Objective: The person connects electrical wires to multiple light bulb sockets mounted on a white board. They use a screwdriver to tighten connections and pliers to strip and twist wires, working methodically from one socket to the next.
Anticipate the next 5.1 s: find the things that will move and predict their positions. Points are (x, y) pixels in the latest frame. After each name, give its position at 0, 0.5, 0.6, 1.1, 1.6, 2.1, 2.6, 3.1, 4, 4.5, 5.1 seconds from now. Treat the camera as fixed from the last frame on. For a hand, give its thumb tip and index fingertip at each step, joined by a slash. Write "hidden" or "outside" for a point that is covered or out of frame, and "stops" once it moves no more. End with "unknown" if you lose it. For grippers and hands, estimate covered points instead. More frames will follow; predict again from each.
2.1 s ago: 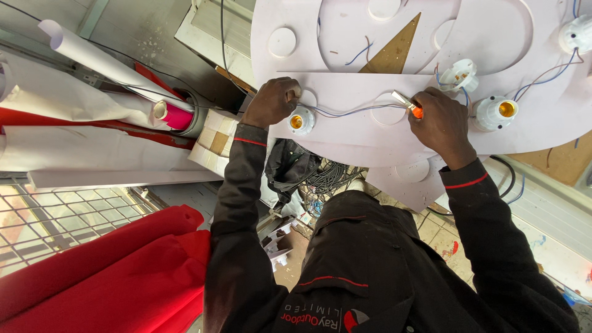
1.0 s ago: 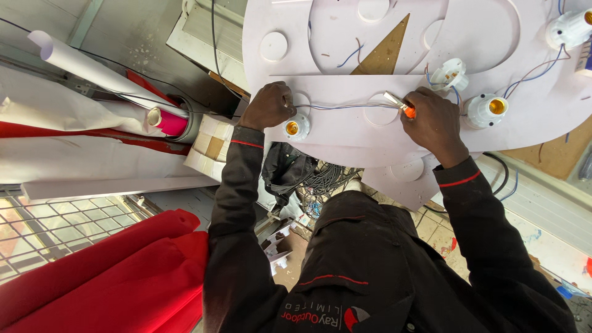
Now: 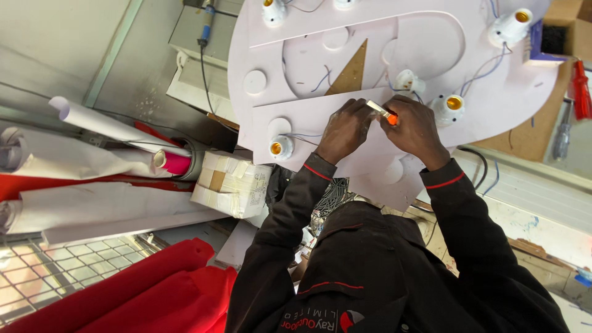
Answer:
orange-handled pliers: (388, 117) (541, 131) (559, 122) (459, 136) (447, 128) (444, 135) (463, 145) (463, 145) (532, 130) (481, 106) (437, 99)
blue and brown wire pair: (313, 138) (424, 112) (431, 112) (460, 113) (438, 117) (425, 131) (451, 138) (455, 140) (438, 123) (411, 118) (385, 114)
left hand: (371, 119)/(373, 114) (399, 109)/(405, 110) (412, 104)/(414, 104) (453, 106)/(455, 108) (443, 121)/(446, 119) (435, 132)/(443, 126) (454, 134)/(465, 140) (467, 140)/(468, 145) (449, 116)/(455, 119) (420, 110)/(428, 99) (399, 103)/(398, 105)
right hand: (381, 119)/(383, 114) (554, 117)/(554, 102) (533, 128)/(567, 100) (430, 149)/(442, 138) (432, 137)/(436, 125) (424, 141)/(428, 134) (450, 142)/(452, 137) (452, 146)/(464, 140) (514, 138)/(512, 126) (456, 113)/(454, 101) (408, 99)/(416, 93)

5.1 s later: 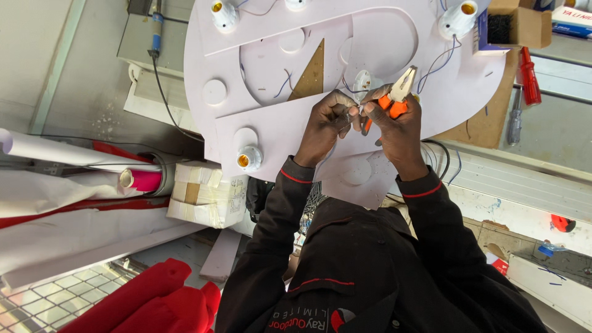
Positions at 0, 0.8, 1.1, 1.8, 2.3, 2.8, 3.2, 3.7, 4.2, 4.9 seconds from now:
orange-handled pliers: (392, 102) (388, 120) (397, 121) (381, 126) (449, 52) (385, 98) (389, 90) (392, 91) (403, 83) (401, 98)
blue and brown wire pair: (344, 120) (360, 123) (365, 126) (353, 138) (320, 104) (354, 118) (344, 110) (365, 105) (343, 115) (337, 121)
left hand: (357, 108)/(357, 109) (374, 114)/(379, 114) (384, 118)/(382, 120) (368, 130)/(368, 127) (327, 94)/(326, 99) (376, 98)/(371, 102) (371, 98)/(364, 104) (393, 94)/(386, 100) (314, 75)/(318, 84) (335, 101)/(332, 100)
right hand: (365, 104)/(372, 97) (376, 127)/(377, 118) (385, 130)/(383, 116) (372, 129)/(375, 122) (420, 59)/(417, 58) (368, 98)/(378, 75) (378, 98)/(383, 68) (378, 85)/(383, 82) (384, 105)/(381, 71) (374, 106)/(368, 89)

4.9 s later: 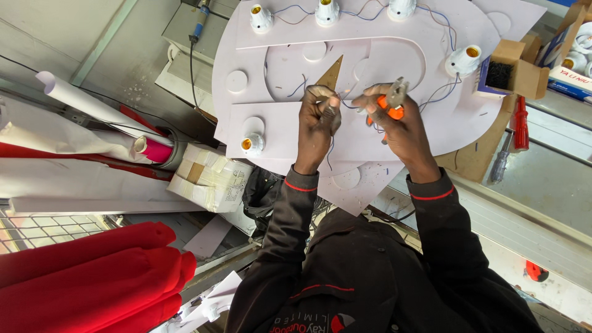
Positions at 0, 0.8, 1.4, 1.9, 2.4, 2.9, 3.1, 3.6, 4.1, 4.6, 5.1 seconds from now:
orange-handled pliers: (390, 105) (380, 114) (379, 114) (378, 112) (372, 112) (382, 118) (388, 121) (356, 129) (326, 138) (353, 121) (381, 127)
blue and brown wire pair: (333, 116) (335, 123) (352, 117) (346, 120) (347, 118) (336, 96) (331, 101) (318, 127) (295, 117) (325, 95) (298, 93)
left hand: (335, 97)/(333, 97) (335, 105)/(339, 102) (372, 111)/(368, 114) (368, 115)/(361, 114) (360, 108)/(365, 111) (332, 87)/(340, 105) (327, 90)/(331, 107) (309, 99)/(322, 94) (267, 81)/(279, 79) (303, 91)/(343, 85) (322, 96)/(332, 99)
right hand: (366, 107)/(365, 94) (359, 113)/(358, 109) (367, 112)/(372, 92) (371, 119)/(380, 81) (359, 109)/(374, 93) (390, 101)/(385, 102) (381, 115)/(385, 99) (335, 126)/(332, 115) (306, 141)/(303, 142) (334, 122)/(336, 128) (395, 113)/(372, 109)

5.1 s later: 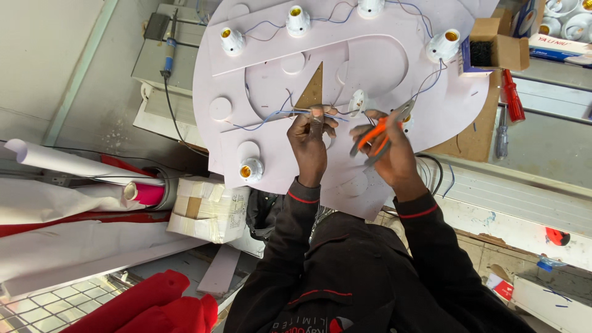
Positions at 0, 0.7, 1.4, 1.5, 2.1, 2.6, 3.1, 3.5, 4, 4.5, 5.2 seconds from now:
orange-handled pliers: (383, 130) (356, 139) (360, 140) (359, 140) (342, 136) (354, 119) (332, 133) (336, 135) (332, 136) (331, 141) (420, 107)
blue and brown wire pair: (291, 113) (292, 135) (302, 147) (300, 151) (299, 130) (263, 106) (280, 107) (281, 110) (280, 108) (278, 114) (289, 118)
left hand: (317, 111)/(327, 112) (323, 130)/(331, 129) (330, 137)/(341, 138) (331, 141)/(341, 139) (305, 132)/(324, 137) (262, 107)/(285, 117) (283, 111)/(303, 115) (293, 117)/(315, 119) (293, 117)/(314, 124) (286, 129)/(312, 139) (286, 122)/(304, 133)
right hand: (396, 113)/(369, 113) (339, 136)/(343, 121) (346, 128)/(355, 116) (345, 128)/(355, 116) (329, 139)/(331, 134) (347, 109)/(348, 107) (319, 133)/(317, 116) (320, 136)/(324, 122) (319, 135)/(324, 115) (320, 138)/(324, 131) (403, 110)/(424, 89)

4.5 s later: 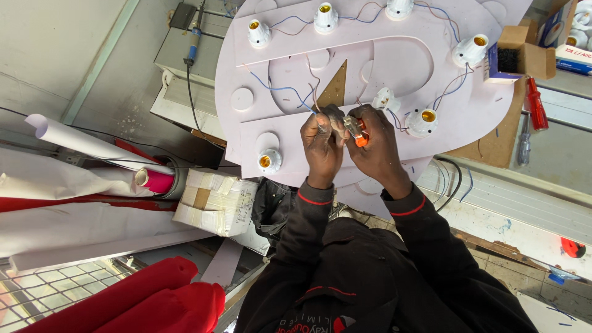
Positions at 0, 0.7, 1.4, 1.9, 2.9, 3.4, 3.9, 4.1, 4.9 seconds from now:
orange-handled pliers: (358, 133) (445, 109) (470, 111) stops
blue and brown wire pair: (308, 102) (317, 107) (431, 163) (413, 175) (352, 113) (345, 112) (339, 111) (338, 114) (312, 119)
left hand: (317, 115)/(341, 129) (315, 111)/(331, 124) (436, 170)/(434, 188) (417, 156)/(408, 130) (356, 115)/(360, 114) (353, 112)/(357, 104) (348, 107)/(352, 101) (347, 109)/(351, 103) (315, 111)/(318, 110)
right hand: (346, 130)/(350, 123) (427, 111)/(449, 91) (431, 148)/(410, 152) (415, 158)/(412, 167) (371, 101)/(371, 96) (370, 97)/(368, 99) (392, 92)/(391, 94) (362, 120)/(367, 92) (384, 97)/(377, 96)

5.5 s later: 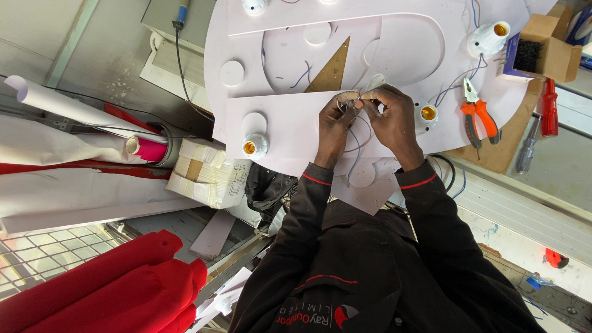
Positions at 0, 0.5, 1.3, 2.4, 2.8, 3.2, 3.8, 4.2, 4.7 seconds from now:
blue and brown wire pair: (354, 137) (354, 133) (365, 131) (359, 132) (361, 135) stops
left hand: (362, 103)/(358, 96) (358, 88)/(358, 91) (354, 89)/(368, 81) (363, 96)/(366, 91) (360, 98)/(365, 93) (358, 98)/(366, 91) (366, 96)/(368, 97) (367, 107)/(372, 108) (382, 110)/(382, 106)
right hand: (361, 100)/(361, 97) (368, 124)/(360, 124) (372, 97)/(376, 94) (368, 98)/(370, 96) (369, 98)/(370, 96) (369, 98)/(371, 96) (371, 102)/(374, 99) (379, 104)/(373, 105) (389, 104)/(392, 109)

